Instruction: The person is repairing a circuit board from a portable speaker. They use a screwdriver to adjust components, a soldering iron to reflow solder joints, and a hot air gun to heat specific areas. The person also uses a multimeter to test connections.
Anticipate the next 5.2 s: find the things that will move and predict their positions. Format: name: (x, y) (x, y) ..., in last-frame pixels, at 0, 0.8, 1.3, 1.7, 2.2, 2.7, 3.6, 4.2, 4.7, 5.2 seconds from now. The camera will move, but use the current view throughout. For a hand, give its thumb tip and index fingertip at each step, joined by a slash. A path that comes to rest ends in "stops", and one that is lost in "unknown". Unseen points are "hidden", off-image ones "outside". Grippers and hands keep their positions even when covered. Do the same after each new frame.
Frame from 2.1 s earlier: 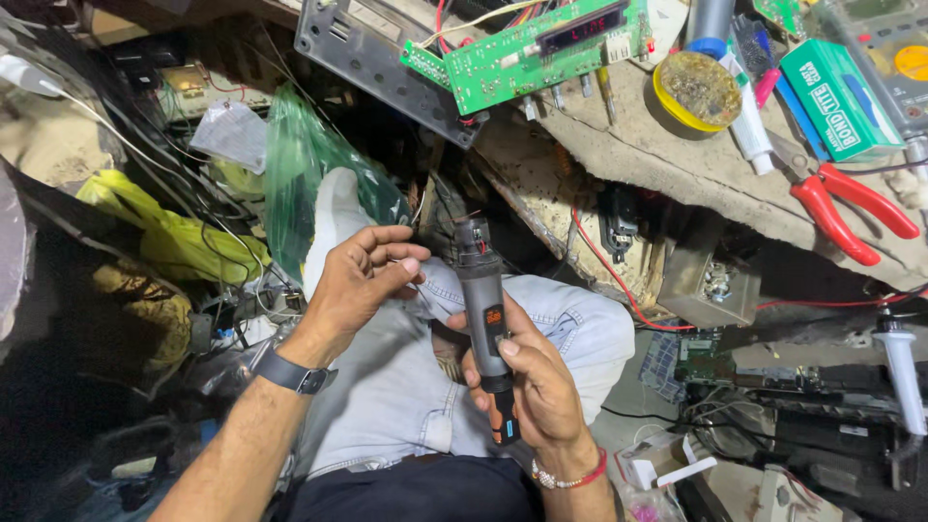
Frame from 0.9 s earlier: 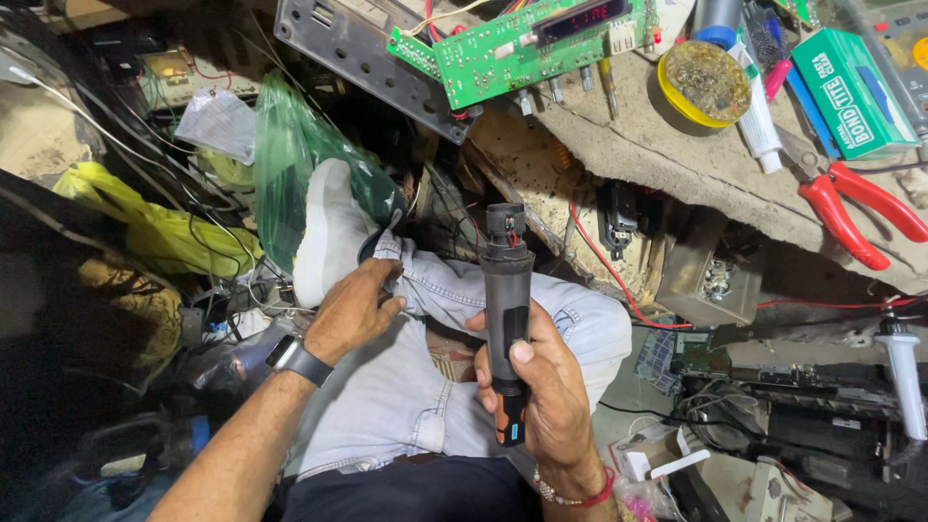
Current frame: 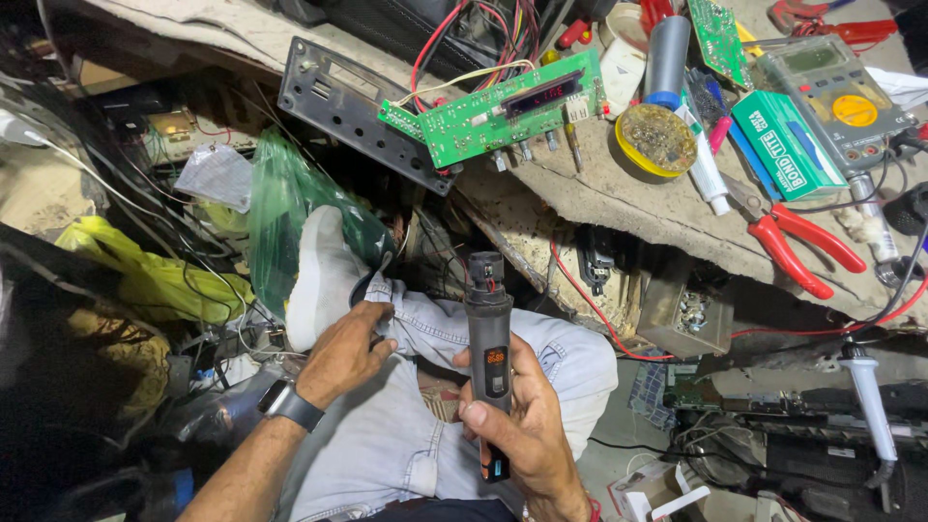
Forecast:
grey wireless microphone: (490, 360) (576, 414) (579, 368) (778, 275) (762, 130) (734, 126) (736, 132) (752, 150) stops
green circuit board with display and knobs: (510, 110) (510, 110) (510, 110) (510, 110) (510, 110) (510, 110) (510, 110) (510, 110) (488, 110) (490, 47)
yellow-handled screwdriver: (571, 136) (571, 136) (571, 136) (571, 136) (571, 136) (571, 136) (571, 136) (571, 136) (667, 124) (548, 282)
left hand: (394, 343)/(388, 307) (396, 345)/(393, 307) (411, 341)/(412, 299) (409, 330)/(410, 296) (413, 267)/(408, 235) (376, 243)/(360, 215) (367, 254)/(357, 229) (400, 201)/(347, 112) (448, 155)/(403, 7) (466, 129)/(442, 34)
right hand: (475, 407)/(475, 347) (512, 460)/(591, 460) (597, 453)/(581, 438) (659, 281)/(766, 253) (735, 167)/(808, 125) (716, 162)/(791, 129) (727, 173)/(781, 152) (570, 160)/(592, 126) (632, 160)/(678, 111) (505, 252)/(551, 242)

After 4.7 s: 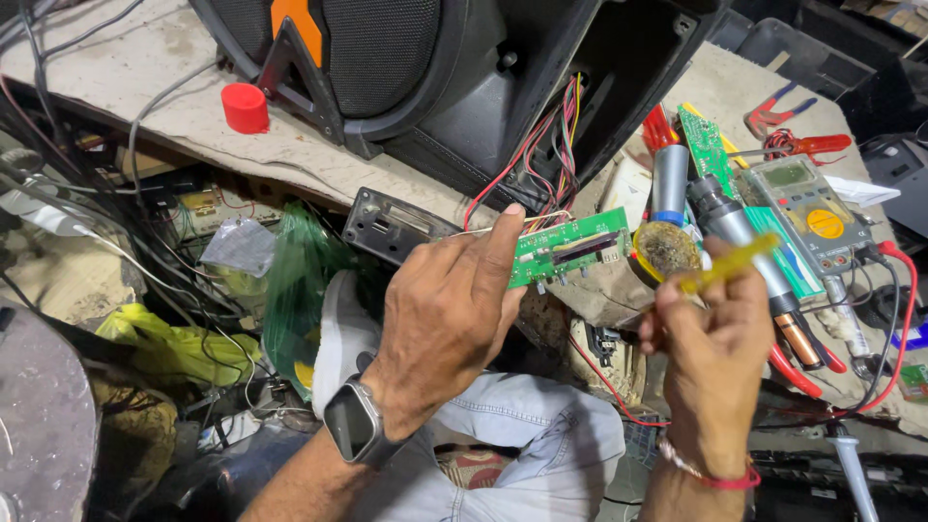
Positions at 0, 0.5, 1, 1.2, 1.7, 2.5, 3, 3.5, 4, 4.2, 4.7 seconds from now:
green circuit board with display and knobs: (554, 249) (554, 199) (567, 205) (571, 206) (575, 207) (575, 220) (583, 218) (586, 218) (590, 216) stops
yellow-handled screwdriver: (708, 276) (631, 431) (649, 424) (636, 403) (627, 379) (620, 373) (631, 353) (635, 342) (637, 352) (636, 343) (643, 355)
left hand: (522, 290)/(507, 193) (550, 285)/(520, 192) (562, 291)/(554, 224) (564, 294)/(553, 220) (568, 288)/(539, 201) (569, 290)/(515, 159) (572, 311)/(519, 163) (553, 313)/(525, 173) (555, 310)/(502, 170) (560, 312)/(498, 172) (554, 316)/(503, 190)
right hand: (670, 288)/(708, 249) (582, 387)/(626, 387) (596, 374)/(635, 372) (588, 358)/(619, 354) (582, 341)/(608, 335) (577, 339)/(599, 337) (590, 328)/(609, 318) (596, 329)/(614, 314) (595, 328)/(617, 318) (601, 328)/(618, 315) (596, 332)/(621, 326)

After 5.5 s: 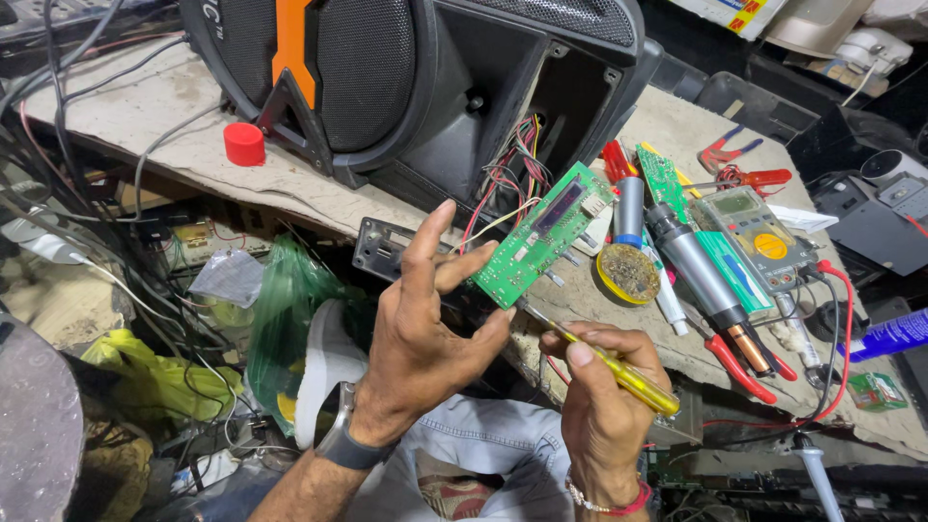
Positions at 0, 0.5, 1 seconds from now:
yellow-handled screwdriver: (599, 357) (623, 356) (619, 347)
left hand: (508, 317)/(445, 205) (494, 315)/(420, 205) (494, 320)/(445, 220)
right hand: (581, 350)/(591, 338) (608, 339)/(612, 330) (616, 334)/(608, 329)

